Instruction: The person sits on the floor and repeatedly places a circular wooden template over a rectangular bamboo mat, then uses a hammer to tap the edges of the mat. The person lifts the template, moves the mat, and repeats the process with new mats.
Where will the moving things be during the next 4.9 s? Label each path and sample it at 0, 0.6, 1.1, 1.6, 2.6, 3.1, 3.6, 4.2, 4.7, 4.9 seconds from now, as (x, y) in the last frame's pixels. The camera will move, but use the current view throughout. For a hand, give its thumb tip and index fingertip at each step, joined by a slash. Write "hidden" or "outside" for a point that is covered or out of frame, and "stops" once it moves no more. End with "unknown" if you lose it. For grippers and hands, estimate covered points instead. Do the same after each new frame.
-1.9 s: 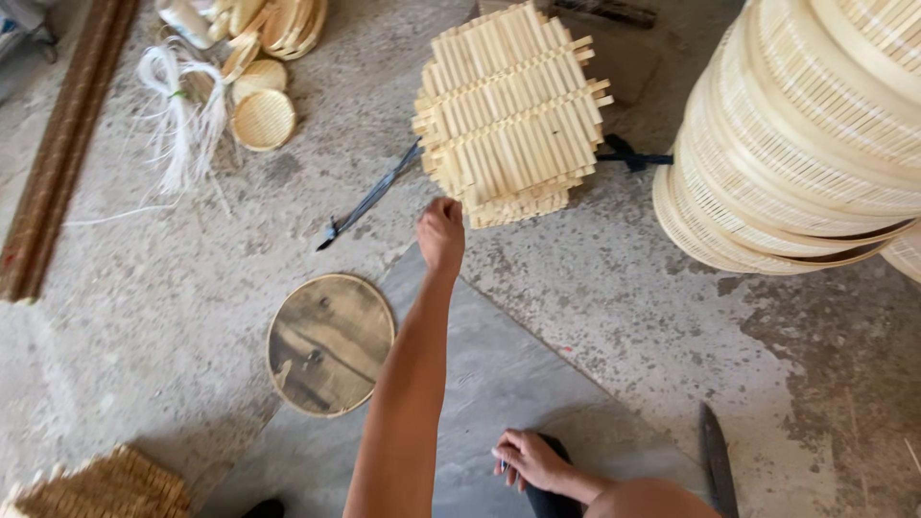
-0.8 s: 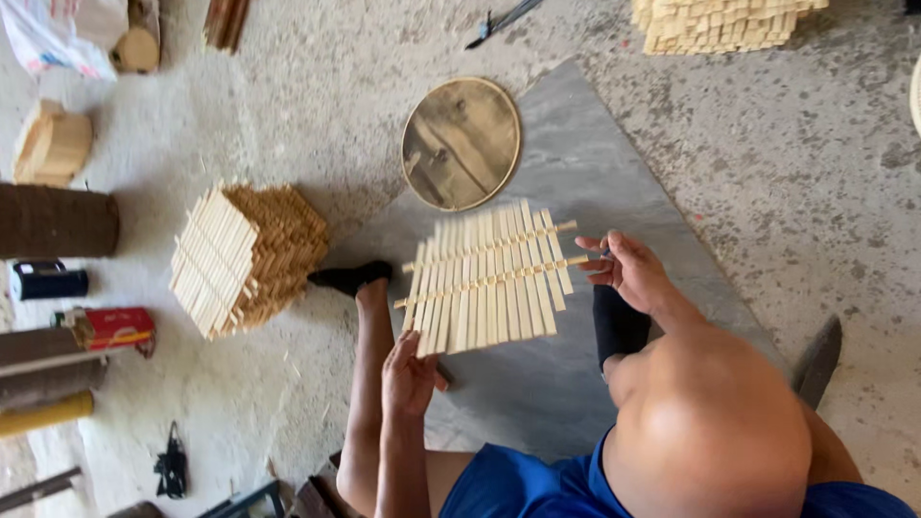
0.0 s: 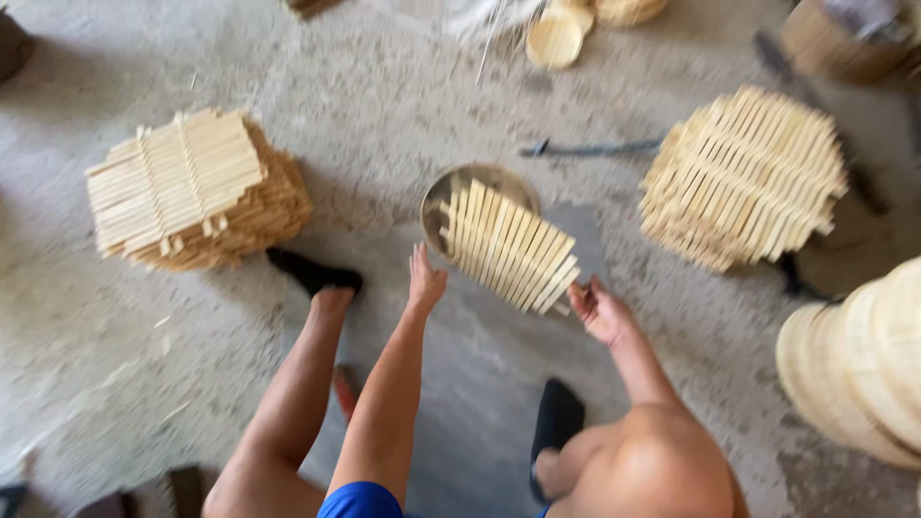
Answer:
round wooden template: (478, 204) (478, 204) (478, 204) (499, 186) (483, 272) (499, 307) (497, 306) stops
bamboo slat mat: (508, 246) (497, 314) (499, 339) (504, 320) (500, 301) stops
small blue pen: (596, 312) (590, 300) hidden hidden (573, 320) (570, 324) (572, 320) (574, 316) (576, 316) (581, 320)
left hand: (442, 268)/(422, 238) (433, 329)/(427, 321) (432, 365)/(439, 361) (472, 243)/(477, 244) (430, 324)/(434, 321) (438, 353)/(434, 374) (425, 323)/(427, 323) (427, 326)/(427, 327) (424, 323)/(426, 325) (420, 332)/(423, 334)
right hand: (595, 276)/(578, 283) (598, 292)/(589, 302) (561, 325)/(560, 334) (513, 403)/(516, 393) (574, 307)/(572, 311) (572, 310)/(575, 320) (575, 305)/(571, 316) (576, 303)/(572, 313) stops

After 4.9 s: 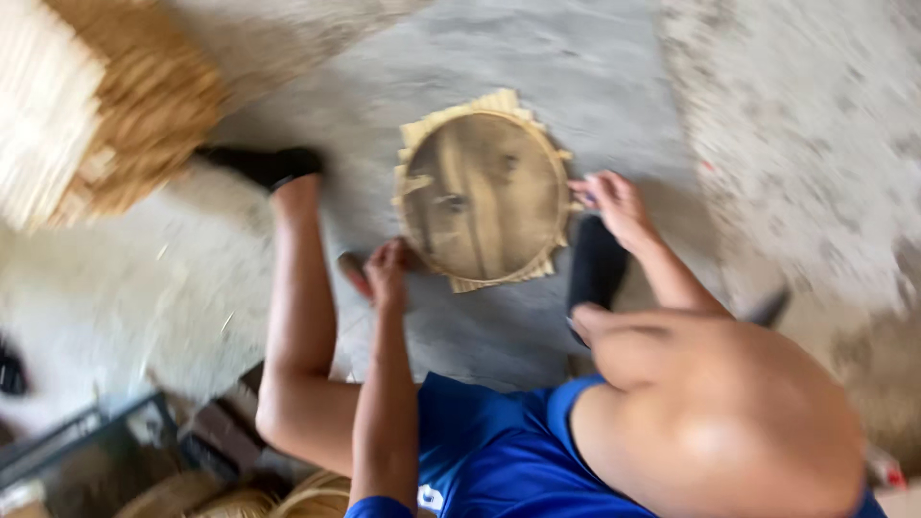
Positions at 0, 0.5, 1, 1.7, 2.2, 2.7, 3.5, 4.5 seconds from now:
small blue pen: (587, 199) (590, 191) (598, 179) (600, 174) (599, 175) (509, 235) (498, 228) (625, 169)
left hand: (395, 244)/(400, 241) (406, 250)/(407, 243) (406, 242)/(407, 237) (406, 239)/(407, 236) (411, 240)/(410, 236) (385, 170)/(384, 165) (402, 149)/(404, 149) (405, 250)/(408, 248)
right hand: (589, 175)/(583, 188) (590, 168)/(587, 182) (595, 159)/(594, 172) (599, 153)/(597, 167) (599, 151)/(598, 165) (499, 220)/(506, 228) (487, 214)/(494, 223) (629, 142)/(624, 155)

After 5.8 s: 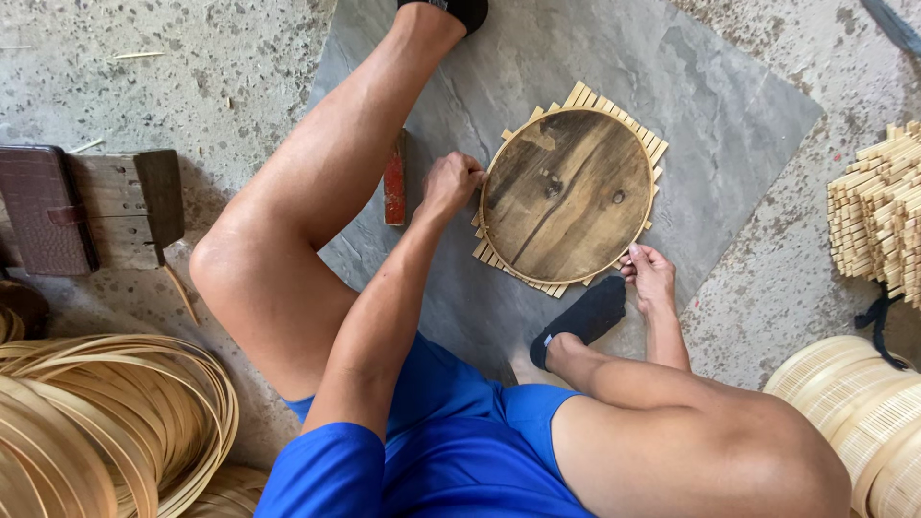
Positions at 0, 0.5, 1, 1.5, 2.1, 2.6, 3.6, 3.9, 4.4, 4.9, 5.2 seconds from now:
small blue pen: (629, 259) (628, 255) (613, 248) (598, 242) (605, 239) (603, 240) (654, 199) (676, 180) hidden hidden hidden
left hand: (484, 174)/(480, 172) (481, 173)/(478, 171) (438, 137)/(432, 159) (464, 133)/(458, 132) (453, 136)/(445, 134) (454, 139)/(447, 136) (489, 154)/(503, 125) (529, 189)/(553, 130) (545, 172)/(556, 135) (544, 174)/(566, 128) (545, 175)/(567, 130)
right hand: (632, 246)/(627, 250) (634, 244)/(628, 248) (636, 260)/(637, 248) (598, 242)/(596, 237) (602, 239)/(600, 237) (599, 241)/(600, 239) (631, 235)/(631, 232) (687, 186)/(684, 176) (490, 84)/(489, 81) (519, 77)/(515, 74) (549, 72)/(543, 69)

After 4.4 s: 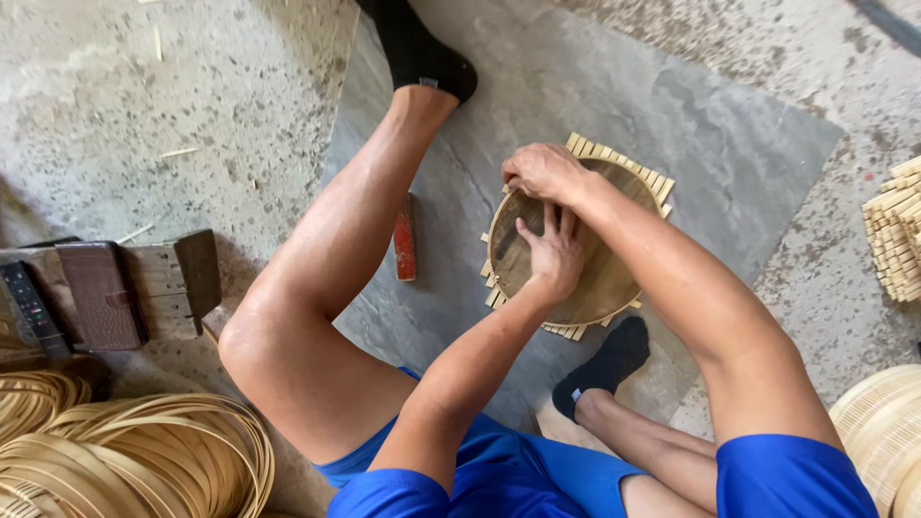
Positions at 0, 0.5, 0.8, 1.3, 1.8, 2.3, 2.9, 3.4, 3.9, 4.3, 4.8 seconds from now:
small blue pen: hidden hidden hidden hidden hidden (647, 317) hidden hidden hidden hidden (567, 337)
left hand: (575, 251)/(582, 215) (574, 254)/(591, 210) (575, 255)/(592, 212) (581, 283)/(596, 216) (577, 288)/(596, 214) (582, 282)/(603, 217) (592, 261)/(606, 218) (592, 259)/(607, 215) (592, 257)/(606, 214) (584, 254)/(606, 213) (588, 285)/(607, 209)
right hand: (511, 183)/(511, 179) (538, 171)/(535, 168) (567, 163)/(562, 159) (662, 192)/(665, 189) (667, 269)/(670, 268) (647, 320)/(651, 318) (523, 314)/(521, 301) (496, 273)/(497, 266) (499, 301)/(497, 292) (505, 321)/(504, 310) (571, 352)/(567, 346)

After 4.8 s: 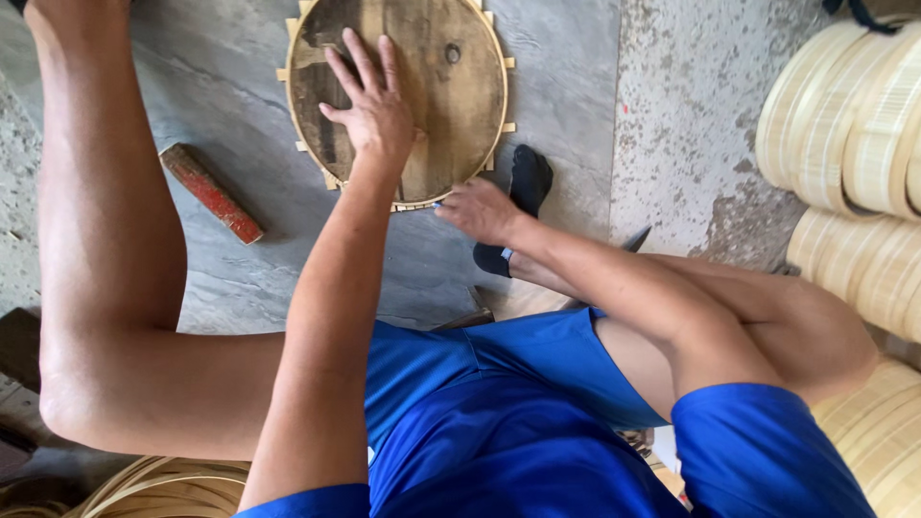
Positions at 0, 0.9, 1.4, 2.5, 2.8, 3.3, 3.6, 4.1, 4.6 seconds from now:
small blue pen: (439, 204) outside outside outside (446, 161) (424, 198) (413, 200) (433, 182) hidden
left hand: (424, 138)/(382, 36) (405, 135)/(368, 24) (401, 137)/(364, 24) (399, 133)/(358, 21) (400, 122)/(360, 11) (400, 122)/(353, 11) (403, 118)/(356, 11) (379, 99)/(359, 14) (365, 79)/(357, 1)
right hand: (451, 217)/(445, 214) outside outside outside (447, 165)/(447, 159) (423, 201)/(425, 196) (415, 205)/(424, 199) (435, 186)/(443, 180) (491, 119)/(498, 115)

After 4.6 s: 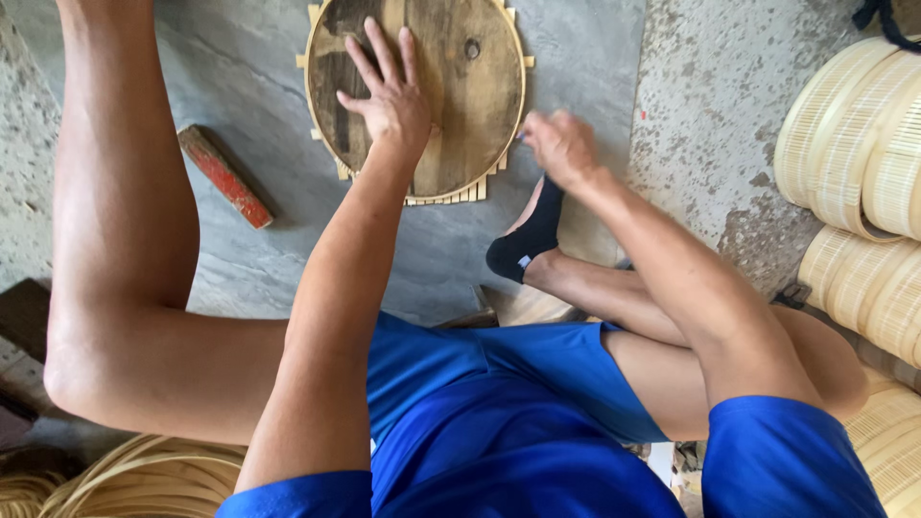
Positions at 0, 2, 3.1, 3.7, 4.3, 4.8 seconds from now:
round wooden template: (416, 86) (395, 54) outside stops
bamboo slat mat: (416, 86) hidden (416, 125) hidden hidden hidden
left hand: (407, 96)/(403, 23) outside (297, 117)/(298, 119) outside outside outside
right hand: (526, 134)/(533, 131) (482, 33)/(472, 40) (505, 119)/(493, 123) (492, 131)/(482, 137) (517, 159)/(511, 156) (580, 151)/(586, 143)

